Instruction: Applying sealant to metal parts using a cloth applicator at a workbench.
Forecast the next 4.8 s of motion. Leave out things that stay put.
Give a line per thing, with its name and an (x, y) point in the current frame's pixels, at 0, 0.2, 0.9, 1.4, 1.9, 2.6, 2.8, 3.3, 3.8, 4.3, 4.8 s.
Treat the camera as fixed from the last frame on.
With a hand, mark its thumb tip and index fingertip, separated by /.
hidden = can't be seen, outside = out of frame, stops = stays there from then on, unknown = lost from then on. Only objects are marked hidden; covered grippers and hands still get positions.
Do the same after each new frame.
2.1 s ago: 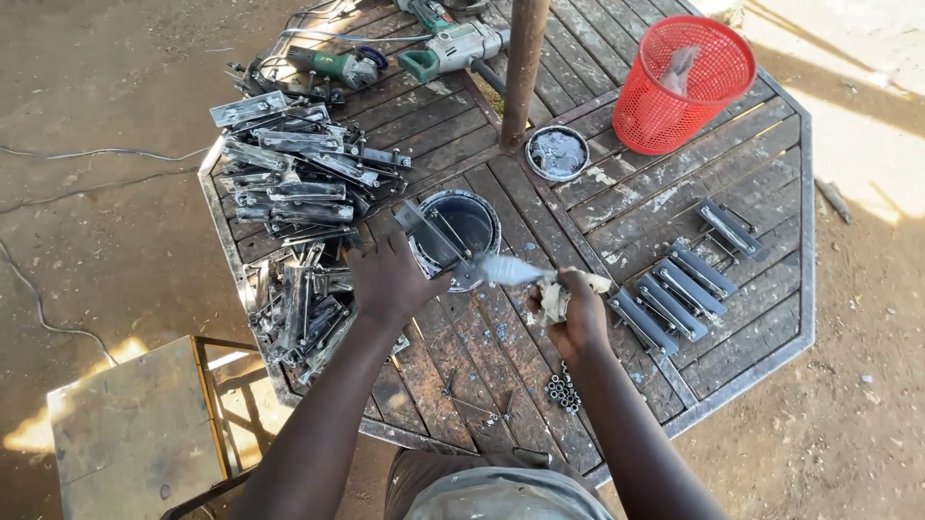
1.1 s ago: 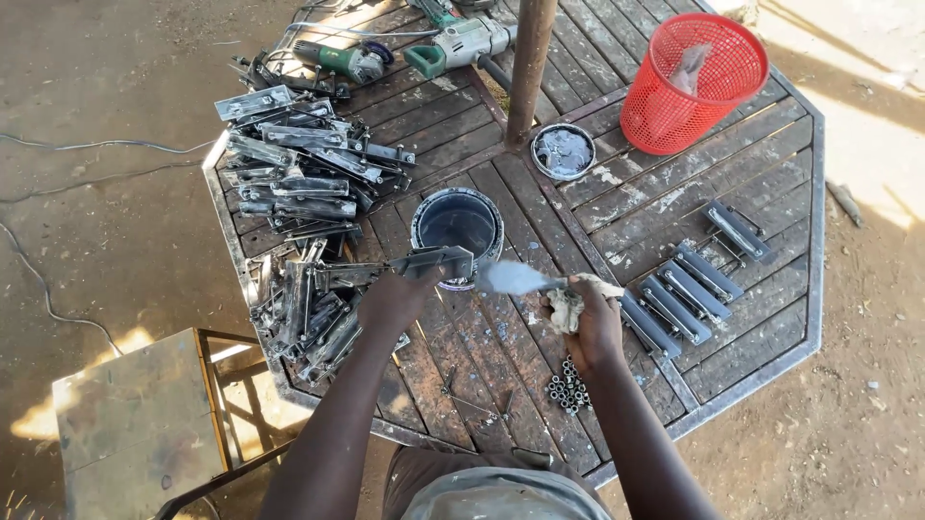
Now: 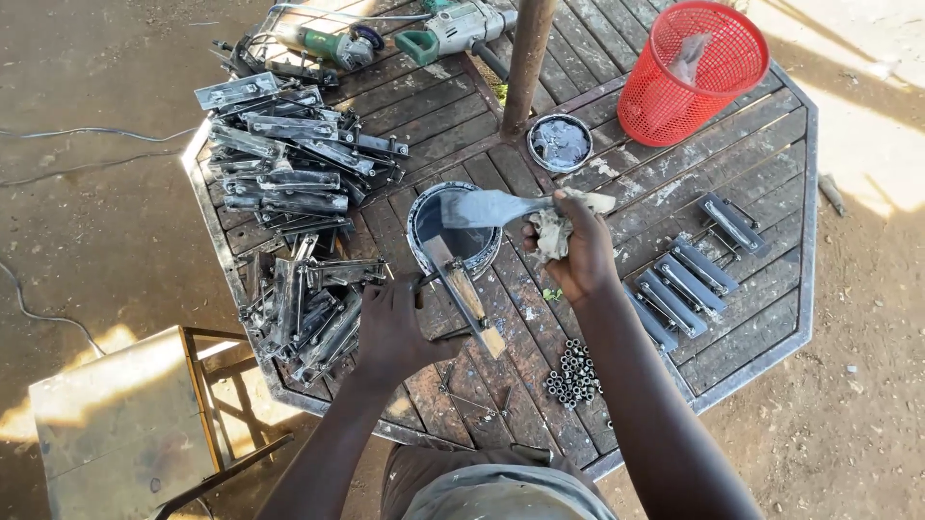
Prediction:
paint brush coated in gray: (503, 208) (494, 226) (520, 320) (511, 342) stops
stained white rag: (561, 224) (554, 226) (559, 335) (576, 351) stops
metal angle bracket: (462, 296) (468, 300) (434, 322) (414, 353) (402, 329) (423, 313) (427, 318) (432, 328) (436, 331) (483, 314) (595, 299)
thin metal strip with two bolts: (471, 400) (471, 400) (471, 400) (471, 400) (480, 306) (481, 296) (474, 302) (462, 313) (442, 320) (478, 306) (576, 309)
left hand: (468, 340)/(420, 303) (473, 340)/(424, 300) (439, 338)/(393, 342) (413, 357)/(419, 410) (387, 339)/(421, 378) (403, 309)/(439, 355) (408, 309)/(441, 354) (413, 306)/(442, 357) (420, 305)/(450, 352) (455, 299)/(476, 352) (510, 288)/(528, 358)
right hand: (555, 194)/(549, 206) (543, 202)/(544, 209) (549, 316)/(552, 324) (474, 398)/(485, 387) (491, 337)/(485, 333) (490, 309)/(477, 306) (490, 313)/(478, 312) (479, 321)/(470, 314) (467, 340)/(468, 337) (477, 335)/(484, 295) (558, 336)/(572, 310)

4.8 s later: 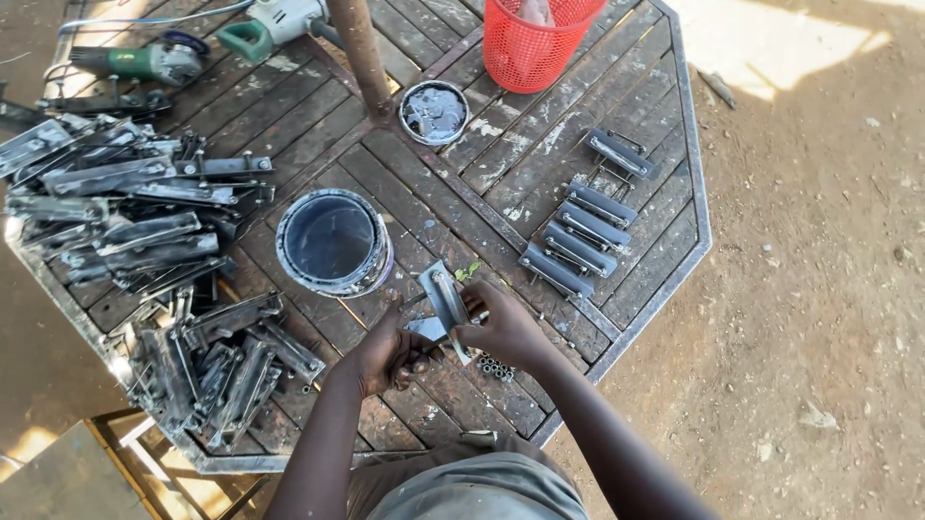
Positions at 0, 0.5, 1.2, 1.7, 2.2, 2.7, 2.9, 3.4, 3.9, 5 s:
metal angle bracket: (447, 305) (552, 235) (601, 162) (631, 111) (618, 122) (621, 130) (622, 134) (625, 145) stops
thin metal strip with two bolts: (449, 308) (554, 230) (602, 158) (636, 105) (623, 121) (625, 129) (625, 132) (626, 142) stops
metal angle bracket: hidden hidden hidden hidden hidden hidden (248, 333) (242, 389) (249, 361) (273, 365)
thin metal strip with two bolts: hidden hidden hidden hidden hidden hidden hidden hidden (280, 344) (304, 345)
left hand: (397, 292)/(437, 357) (403, 315)/(421, 339) (405, 307)/(414, 320) (400, 331)/(403, 342) (398, 313)/(408, 335) (354, 304)/(360, 309) (267, 351)/(232, 348) (252, 418)/(221, 407) (261, 366)/(264, 364) (283, 375)/(292, 376)
right hand: (451, 333)/(464, 297) (561, 257)/(572, 237) (612, 190)/(623, 169) (646, 135)/(653, 113) (647, 141)/(639, 122) (390, 309)/(414, 301) (336, 406)/(325, 396) (314, 375)/(314, 367) (269, 401)/(283, 380) (283, 406)/(289, 388)

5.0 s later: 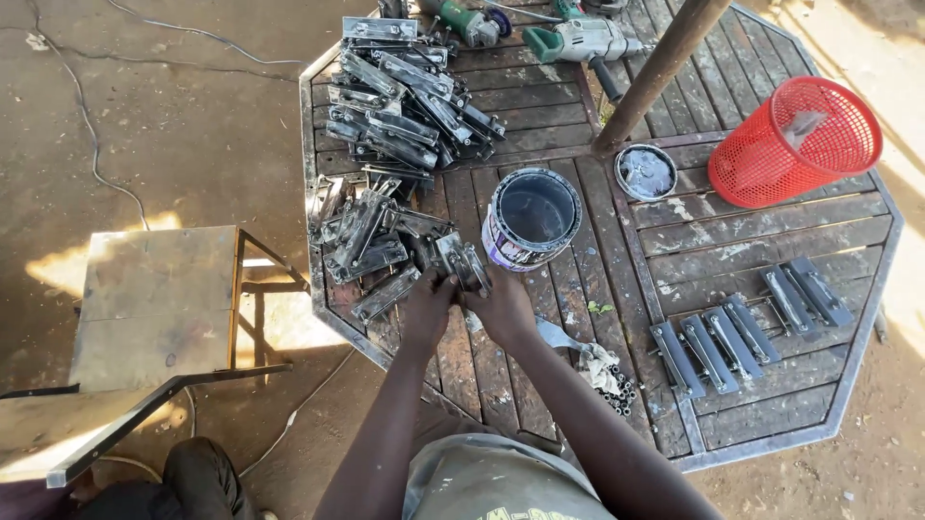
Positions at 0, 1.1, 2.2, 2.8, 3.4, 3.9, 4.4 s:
paint brush coated in gray: (558, 337) (558, 337) (549, 336) (568, 319) (592, 281) (524, 192) (543, 200)
stained white rag: (598, 367) (598, 367) (587, 375) (589, 323) (633, 266) (538, 187) (575, 185)
metal angle bracket: (460, 263) (472, 306) (457, 292) (473, 298) (469, 293) (441, 265) (443, 271)
thin metal strip with two bolts: (476, 267) (491, 331) (498, 334) stops
left hand: (451, 277)/(454, 283) (469, 307)/(466, 305) (451, 319)/(445, 324) (458, 313)/(453, 313) (448, 308)/(443, 308) (421, 286)/(421, 287) (428, 287)/(433, 295)
right hand: (464, 293)/(473, 284) (466, 276)/(485, 267) (568, 328)/(576, 327) (584, 326)/(581, 311) (604, 274)/(611, 261) (533, 186)/(545, 187) (563, 186)/(567, 193)

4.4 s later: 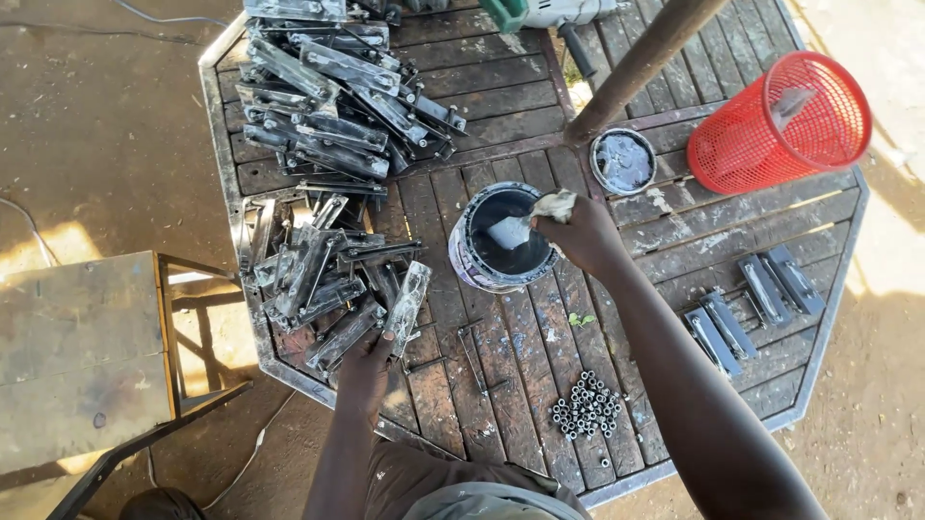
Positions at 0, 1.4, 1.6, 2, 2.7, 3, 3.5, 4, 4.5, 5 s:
paint brush coated in gray: (517, 228) (490, 283) (518, 250) (527, 287) (605, 239) (555, 272) (557, 274) (571, 319) (587, 326) (635, 271)
stained white rag: (554, 207) (588, 280) (609, 244) (623, 322) (720, 260) (686, 284) (683, 288) (746, 359) (757, 354) (814, 327)
metal angle bracket: (406, 306) (437, 286) (448, 275) (475, 255) (499, 263) (496, 257) (506, 263) (522, 265) (544, 257) (540, 258)
left hand: (390, 330)/(396, 333) (407, 311)/(406, 302) (406, 306)/(405, 296) (436, 280)/(435, 271) (448, 286)/(447, 268) (448, 284)/(444, 270) (457, 283)/(454, 265) (465, 288)/(475, 306) (489, 283)/(495, 300) (496, 282)/(494, 298)
right hand: (541, 214)/(545, 217) (525, 246)/(520, 241) (557, 220)/(557, 212) (550, 296)/(547, 277) (649, 224)/(652, 216) (613, 244)/(619, 239) (600, 255)/(597, 244) (637, 295)/(628, 282) (647, 306)/(638, 289) (685, 262)/(686, 260)

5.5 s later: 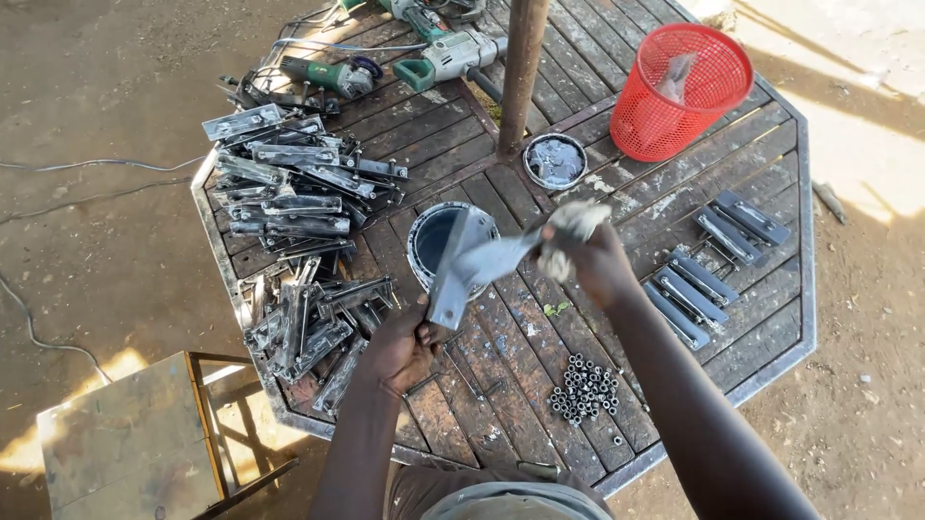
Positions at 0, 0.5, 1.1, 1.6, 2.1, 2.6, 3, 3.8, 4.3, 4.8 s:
paint brush coated in gray: (500, 257) (533, 212) (490, 312) (517, 254) (532, 252) (537, 250) (515, 319) (526, 312) (567, 229) (534, 261)
stained white rag: (571, 231) (610, 196) (571, 328) (609, 269) (581, 287) (607, 294) (612, 305) (618, 293) (661, 244) (606, 233)
metal angle bracket: (460, 269) (468, 272) (440, 244) (453, 244) (458, 235) (442, 227) (462, 239) (475, 269) (477, 273) (494, 278)
left hand: (424, 293)/(423, 320) (436, 300)/(431, 322) (421, 274)/(425, 288) (426, 280)/(428, 291) (435, 277)/(443, 277) (425, 277)/(429, 277) (438, 271)/(446, 280) (442, 297)/(453, 311) (446, 291)/(459, 310) (460, 291)/(456, 323)
right hand: (545, 241)/(544, 227) (586, 187)/(590, 180) (521, 329)/(520, 314) (558, 259)/(556, 245) (585, 262)/(578, 262) (564, 275)/(573, 268) (553, 313)/(554, 317) (565, 302)/(562, 298) (627, 228)/(624, 223) (575, 236)/(573, 229)

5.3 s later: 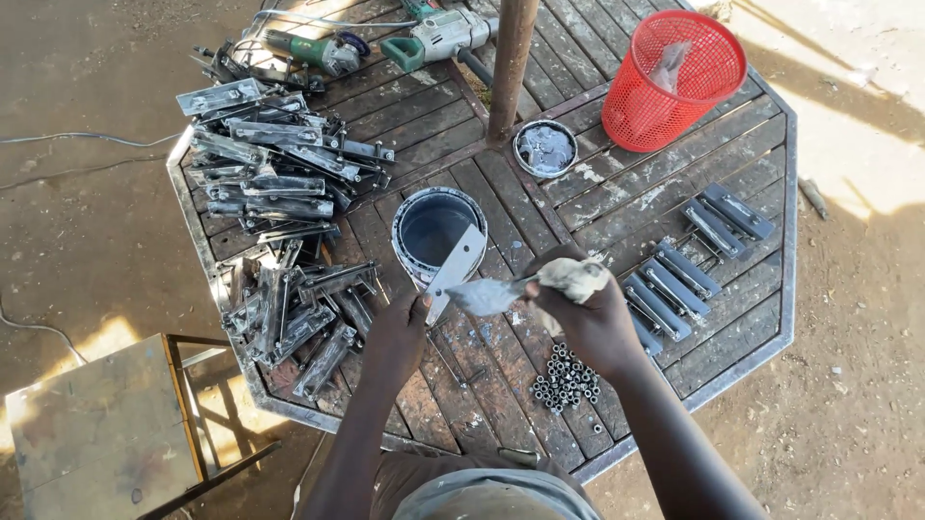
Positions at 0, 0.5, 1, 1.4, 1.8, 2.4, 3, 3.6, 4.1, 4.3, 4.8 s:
paint brush coated in gray: (493, 295) (506, 334) (490, 287) (432, 224) (440, 222) (462, 269) (450, 295) (462, 282) (493, 277) (493, 280) (483, 298)
stained white rag: (572, 282) (568, 323) (550, 280) (446, 204) (458, 201) (520, 248) (510, 272) (524, 268) (550, 271) (555, 281) (542, 297)
metal angle bracket: (454, 273) (375, 376) (382, 370) (385, 366) (386, 362) (383, 337) (409, 312) (413, 293) stops
left hand: (424, 293)/(420, 288) (358, 405)/(360, 402) (356, 387)/(351, 389) (358, 379)/(363, 387) (365, 368)/(371, 381) (361, 372)/(373, 383) (376, 342)/(386, 336) (374, 327)/(395, 327) (379, 325)/(395, 329) (369, 320)/(390, 325) (360, 307)/(383, 318)
right hand: (526, 289)/(523, 279) (541, 319)/(537, 322) (526, 275)/(536, 274) (436, 216)/(448, 218) (447, 212)/(454, 219) (493, 245)/(499, 240) (494, 275)/(500, 266) (494, 267)/(503, 254) (523, 269)/(525, 265) (529, 272)/(529, 282) (506, 306)/(501, 294)

